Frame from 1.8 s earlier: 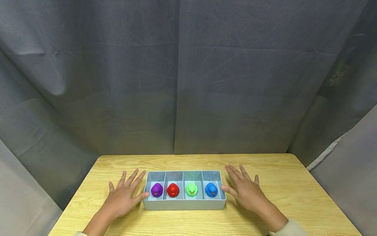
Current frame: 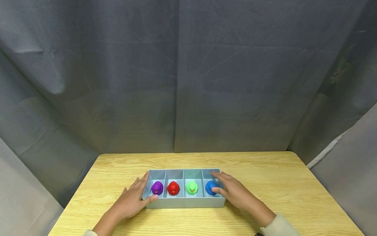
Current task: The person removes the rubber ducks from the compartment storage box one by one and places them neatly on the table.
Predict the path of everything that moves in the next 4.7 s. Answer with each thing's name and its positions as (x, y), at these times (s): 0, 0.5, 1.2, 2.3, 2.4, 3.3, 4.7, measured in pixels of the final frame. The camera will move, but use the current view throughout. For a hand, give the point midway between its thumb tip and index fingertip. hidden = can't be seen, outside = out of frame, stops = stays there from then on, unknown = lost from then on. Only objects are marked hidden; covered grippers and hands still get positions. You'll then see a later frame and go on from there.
blue rubber duck: (210, 187) (210, 187) (210, 187) (210, 188) (210, 188) (212, 185) (222, 175)
right hand: (216, 179) (215, 179) (215, 184) (215, 185) (215, 185) (217, 180) (226, 173)

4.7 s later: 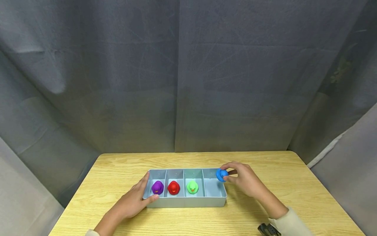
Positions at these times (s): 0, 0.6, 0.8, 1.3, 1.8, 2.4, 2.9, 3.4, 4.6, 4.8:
blue rubber duck: (222, 175) (228, 175) (230, 176) (232, 179) (234, 184) (235, 187) stops
right hand: (226, 172) (232, 173) (234, 173) (236, 177) (238, 181) (239, 185) (239, 185) (239, 183) (225, 171) (221, 171)

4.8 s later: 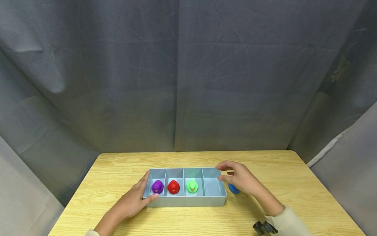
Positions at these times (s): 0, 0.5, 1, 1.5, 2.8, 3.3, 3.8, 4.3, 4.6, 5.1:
right hand: (221, 170) (213, 173) (207, 176) (203, 179) (196, 184) (196, 185) (197, 185) (197, 184) (198, 181) (199, 178)

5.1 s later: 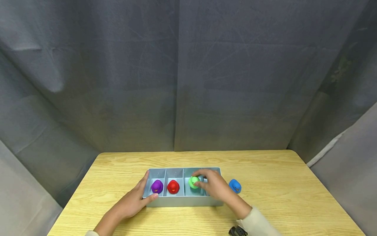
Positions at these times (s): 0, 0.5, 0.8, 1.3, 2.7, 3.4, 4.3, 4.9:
green rubber duck: (194, 182) (197, 179) (200, 178) (207, 176) (230, 175) (241, 177) (248, 184) (248, 186)
right hand: (199, 178) (202, 176) (204, 174) (211, 173) (234, 171) (245, 173) (251, 180) (252, 181)

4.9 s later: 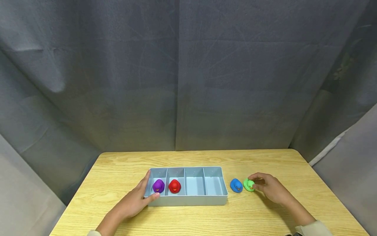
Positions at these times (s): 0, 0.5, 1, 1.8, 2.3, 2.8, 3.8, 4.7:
right hand: (253, 181) (254, 177) (248, 172) (229, 170) (217, 171) (206, 173) (190, 177) (181, 179)

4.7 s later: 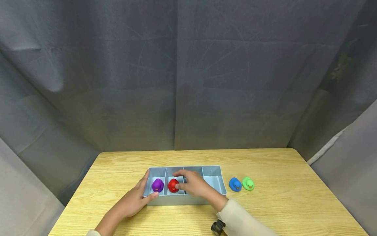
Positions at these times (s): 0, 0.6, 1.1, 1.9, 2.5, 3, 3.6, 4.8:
red rubber duck: (173, 186) (173, 186) (173, 186) (173, 186) (173, 183) (176, 179) (185, 176) (204, 174)
right hand: (180, 179) (178, 182) (179, 184) (178, 182) (179, 179) (182, 176) (190, 174) (208, 172)

